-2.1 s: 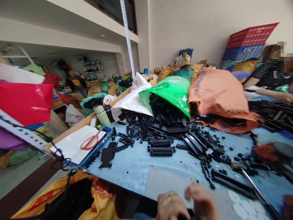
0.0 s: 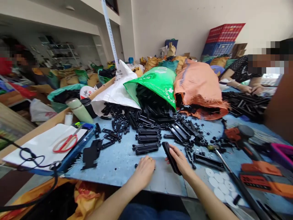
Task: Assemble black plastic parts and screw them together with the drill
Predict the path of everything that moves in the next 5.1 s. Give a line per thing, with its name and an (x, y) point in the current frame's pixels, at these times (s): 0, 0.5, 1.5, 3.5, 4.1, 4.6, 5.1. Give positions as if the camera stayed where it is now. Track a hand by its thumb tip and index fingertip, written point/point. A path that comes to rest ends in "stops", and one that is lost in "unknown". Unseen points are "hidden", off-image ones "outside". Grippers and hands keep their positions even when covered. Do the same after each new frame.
flat black slotted plastic bar: (171, 158) (169, 166) (168, 158) (176, 170) (169, 167) (166, 164) (167, 153)
short black ball-end link: (143, 165) (156, 162) (159, 161) (136, 149) hidden hidden hidden
short black ball-end link: hidden hidden hidden hidden (123, 123) (155, 153) (156, 152)
left hand: (148, 168)/(154, 168) (158, 164)/(159, 153) (159, 163)/(162, 169) (139, 151)/(139, 145) (126, 123)/(124, 121) (153, 154)/(156, 147) (157, 157)/(160, 148)
right hand: (170, 151)/(167, 146) (166, 155)/(162, 148) (167, 164)/(163, 149) (256, 136)/(250, 134) (170, 171)/(166, 161) (164, 151)/(158, 144) (164, 160)/(159, 146)

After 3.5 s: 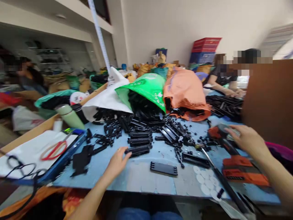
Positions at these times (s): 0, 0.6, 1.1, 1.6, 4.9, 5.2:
flat black slotted plastic bar: (164, 169) (158, 167) (154, 164) (155, 152) (145, 168) (141, 172)
short black ball-end link: hidden (115, 128) (143, 153) (145, 152) hidden hidden
black plastic channel arm: hidden hidden hidden hidden (155, 153) (165, 179)
left hand: (130, 153)/(130, 147) (118, 127)/(116, 125) (141, 154)/(145, 148) (145, 156)/(148, 148) (147, 158)/(150, 165) (161, 168)/(163, 178)
right hand: (226, 132)/(222, 131) (159, 171)/(156, 161) (152, 151)/(148, 146) (151, 159)/(147, 146) unknown

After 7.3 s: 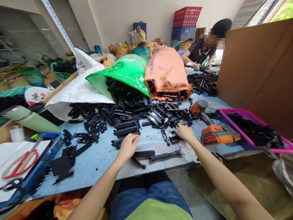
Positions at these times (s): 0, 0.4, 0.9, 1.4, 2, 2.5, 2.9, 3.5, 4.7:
flat black slotted plastic bar: (144, 153) (141, 154) (141, 154) (141, 154) (140, 154) (145, 154) (140, 195) (128, 145) (124, 148)
short black ball-end link: (139, 163) (137, 163) (137, 163) (136, 163) (144, 158) (145, 158) hidden hidden hidden
black plastic channel arm: (165, 156) (165, 156) (165, 156) (165, 156) (154, 157) (159, 156) (148, 195) hidden hidden
flat black slotted plastic bar: hidden hidden hidden hidden hidden hidden hidden (139, 111) (149, 154)
left hand: (140, 138)/(142, 138) (126, 152)/(129, 153) (129, 152)/(130, 151) (130, 157)/(133, 152) (154, 165)/(150, 150) (150, 160)/(147, 150) (122, 190)/(142, 185) (128, 145)/(128, 136) (120, 167)/(120, 162)
right hand: (176, 130)/(178, 128) (177, 128)/(178, 127) (173, 131)/(172, 130) (154, 149)/(155, 150) (154, 154)/(150, 152) (157, 160)/(159, 150) (152, 176)/(141, 176) (135, 108)/(135, 107) (155, 152)/(152, 144)

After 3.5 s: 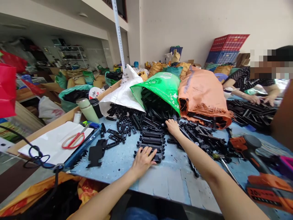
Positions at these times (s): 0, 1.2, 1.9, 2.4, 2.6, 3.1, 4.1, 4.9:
flat black slotted plastic bar: (168, 125) (176, 177) (179, 179) (179, 179) (172, 173) (175, 166) (165, 176) (158, 179)
short black ball-end link: hidden (145, 173) (154, 177) (154, 164) (160, 167) (167, 163) hidden hidden
black plastic channel arm: hidden hidden hidden hidden hidden hidden (211, 131) (177, 187)
left hand: (153, 158)/(155, 148) (143, 178)/(144, 172) (154, 181)/(156, 174) (154, 167)/(155, 162) (159, 170)/(162, 162) (167, 171)/(169, 160) (166, 177)/(173, 172) (173, 193)/(172, 177)
right hand: (166, 122)/(165, 120) (184, 178)/(181, 167) unknown

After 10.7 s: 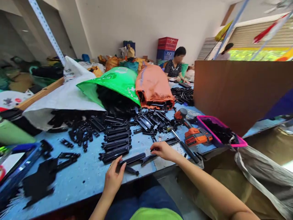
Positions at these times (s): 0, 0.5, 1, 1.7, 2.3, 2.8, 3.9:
flat black slotted plastic bar: (133, 159) (133, 158) (133, 160) (133, 159) (134, 160) (135, 162) (139, 162)
left hand: (124, 163)/(122, 156) (127, 169)/(127, 166) (142, 166)/(141, 157) (123, 164)/(122, 157) (145, 163)/(141, 152) (144, 163)/(140, 154) (135, 167)/(134, 162)
right hand: (152, 152)/(150, 151) (144, 155)/(141, 155) (141, 155)/(141, 153) (167, 130)/(166, 129) (144, 151)/(142, 152) (148, 162)/(143, 154) (140, 170)/(138, 155)

